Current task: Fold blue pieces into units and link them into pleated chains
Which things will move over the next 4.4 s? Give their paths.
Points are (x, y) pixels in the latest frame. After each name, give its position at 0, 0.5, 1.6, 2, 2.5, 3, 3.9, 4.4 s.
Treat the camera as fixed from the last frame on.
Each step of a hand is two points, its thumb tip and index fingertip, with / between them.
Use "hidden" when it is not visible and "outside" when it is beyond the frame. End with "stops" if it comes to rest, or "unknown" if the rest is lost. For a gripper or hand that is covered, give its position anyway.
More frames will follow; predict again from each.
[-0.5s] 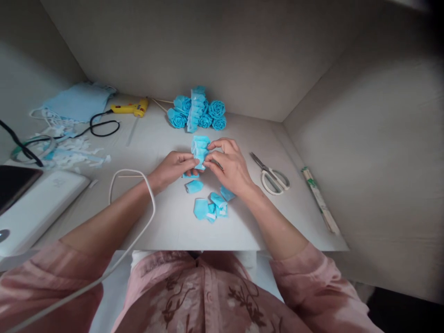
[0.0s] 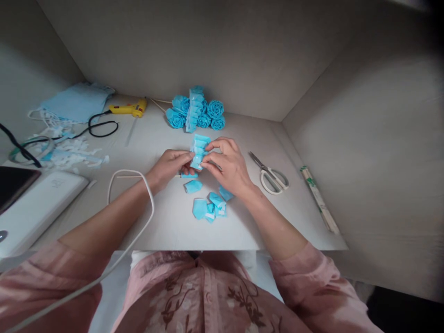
blue pleated chain: (200, 151) (201, 151) (199, 142) (207, 147) (214, 144) (200, 155) (206, 157) (207, 153)
left hand: (198, 154)/(197, 166) (201, 155)/(199, 167) (201, 156)/(195, 163) (202, 162)/(195, 169) stops
right hand: (203, 162)/(203, 165) (204, 163)/(204, 165) (210, 151)/(210, 131) (203, 158)/(208, 133) (210, 153)/(211, 139) (201, 164)/(201, 139) (204, 165)/(202, 143) (205, 160)/(204, 141)

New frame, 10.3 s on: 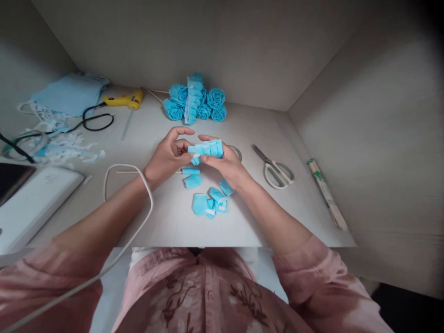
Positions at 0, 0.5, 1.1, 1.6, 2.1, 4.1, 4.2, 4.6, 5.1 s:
blue pleated chain: (206, 150) (207, 152) (209, 148) (210, 148) (209, 149) (218, 141) (217, 141) (217, 143) (203, 155)
left hand: (197, 157)/(194, 135) (197, 159)/(195, 136) (194, 146)/(192, 134) (195, 152)/(197, 156) (196, 154)/(195, 155) (114, 99)/(122, 100) unknown
right hand: (200, 157)/(199, 139) (201, 158)/(199, 139) (206, 150)/(206, 135) (204, 151)/(206, 133) (203, 154)/(203, 133) (216, 144)/(215, 131) (215, 145)/(215, 130) (213, 147)/(213, 131) (201, 159)/(202, 133)

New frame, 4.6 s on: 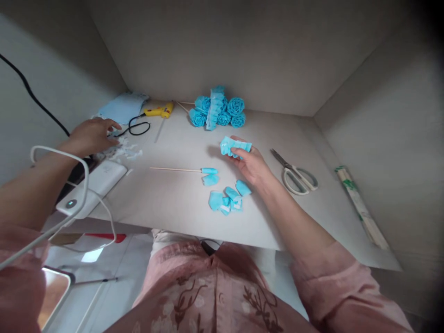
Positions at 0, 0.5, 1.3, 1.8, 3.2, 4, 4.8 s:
blue pleated chain: (234, 146) (222, 156) (218, 146) (221, 148) (223, 150) (208, 153) (208, 153)
left hand: (121, 139)/(120, 130) (218, 144)/(218, 149) (219, 136)/(217, 139) (218, 137)/(218, 141) (145, 169)/(140, 176) (137, 153)/(147, 149) (133, 163)/(143, 134)
right hand: (231, 149)/(231, 135) (220, 159)/(222, 137) (225, 150)/(227, 131) (227, 148)/(229, 133) (231, 147)/(229, 137) (230, 143)/(223, 134) (250, 148)/(246, 136)

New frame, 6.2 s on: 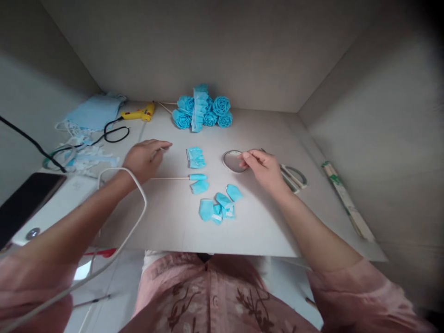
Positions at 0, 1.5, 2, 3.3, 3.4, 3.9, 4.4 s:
blue pleated chain: (196, 157) (204, 160) (204, 160) (203, 152) (202, 151) (199, 144) (200, 144)
left hand: (163, 150)/(170, 145) (198, 151)/(195, 156) (198, 151)/(196, 156) (200, 150)/(195, 159) (199, 150)/(194, 158) (193, 140)/(194, 154) (200, 151)/(194, 157)
right hand: (244, 153)/(237, 159) (211, 142)/(210, 152) (211, 141)/(214, 155) (207, 146)/(209, 155) (208, 145)/(210, 156) (206, 145)/(207, 153) (209, 142)/(210, 156)

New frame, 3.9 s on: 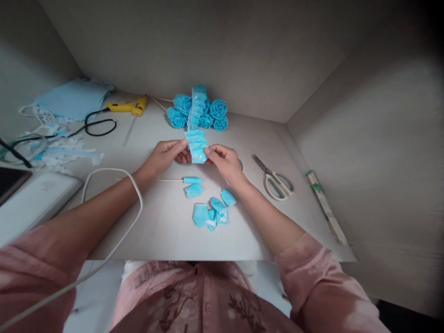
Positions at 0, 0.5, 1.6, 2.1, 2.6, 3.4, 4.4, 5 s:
blue pleated chain: (196, 146) (197, 147) (199, 150) (199, 152) (200, 159) (197, 160) (196, 166) (199, 167)
left hand: (191, 143)/(190, 156) (197, 154)/(189, 160) (195, 155)/(189, 163) (195, 151)/(192, 154) (198, 157)/(190, 163) (194, 156)/(193, 162) (197, 157)/(192, 158) (198, 158)/(193, 160)
right hand: (204, 149)/(204, 156) (207, 146)/(207, 159) (209, 145)/(205, 144) (204, 151)/(203, 143) (208, 146)/(207, 152) (209, 145)/(208, 154) (206, 148)/(206, 158) (208, 147)/(206, 158)

